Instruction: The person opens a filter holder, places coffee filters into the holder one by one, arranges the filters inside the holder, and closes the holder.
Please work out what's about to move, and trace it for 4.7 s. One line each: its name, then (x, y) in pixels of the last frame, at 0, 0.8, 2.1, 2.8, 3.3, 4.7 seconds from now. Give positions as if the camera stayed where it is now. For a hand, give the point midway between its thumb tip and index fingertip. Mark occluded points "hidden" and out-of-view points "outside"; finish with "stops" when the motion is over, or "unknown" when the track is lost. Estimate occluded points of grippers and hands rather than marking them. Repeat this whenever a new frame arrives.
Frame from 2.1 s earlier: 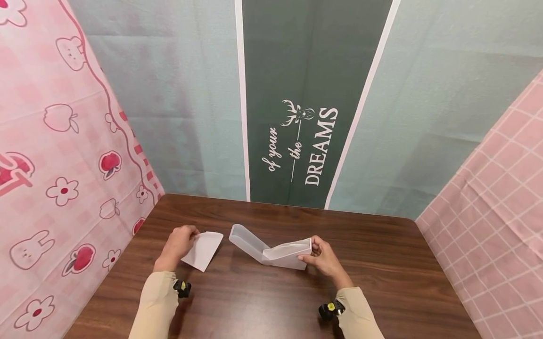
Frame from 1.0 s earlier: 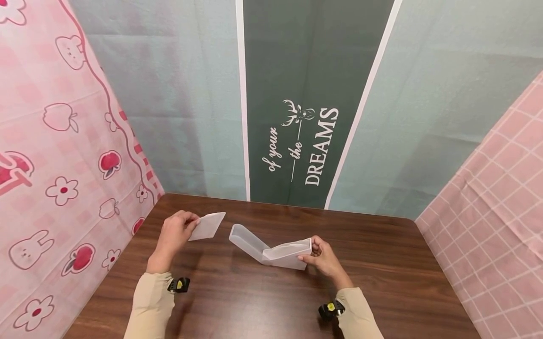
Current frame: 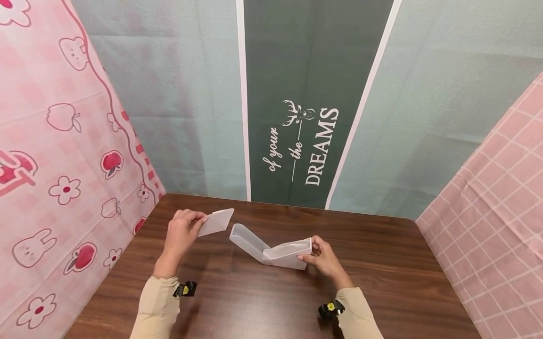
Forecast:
white paper coffee filter: (216, 222) (224, 214) (253, 223) (267, 229) (273, 231) (284, 235)
left hand: (209, 220) (216, 215) (246, 222) (260, 227) (266, 229) (279, 232)

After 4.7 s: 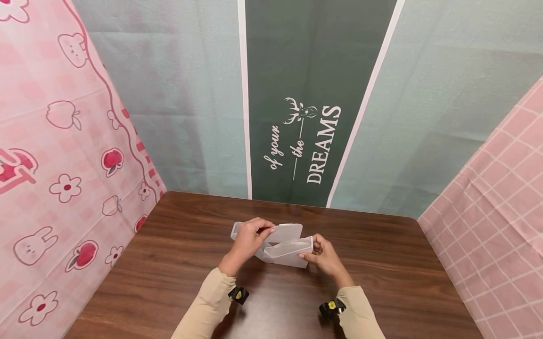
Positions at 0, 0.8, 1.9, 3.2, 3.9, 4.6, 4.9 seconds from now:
white paper coffee filter: (285, 234) (289, 238) (291, 243) (291, 247) (291, 246) hidden hidden
left hand: (280, 231) (285, 236) (288, 243) stops

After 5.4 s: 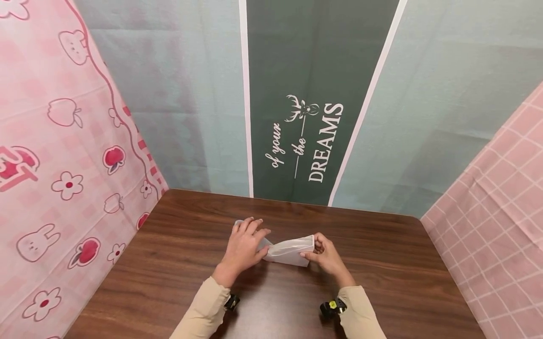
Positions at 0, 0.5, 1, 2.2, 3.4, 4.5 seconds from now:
left hand: (273, 241) (265, 236) (257, 233) (249, 235) (258, 237) (280, 238)

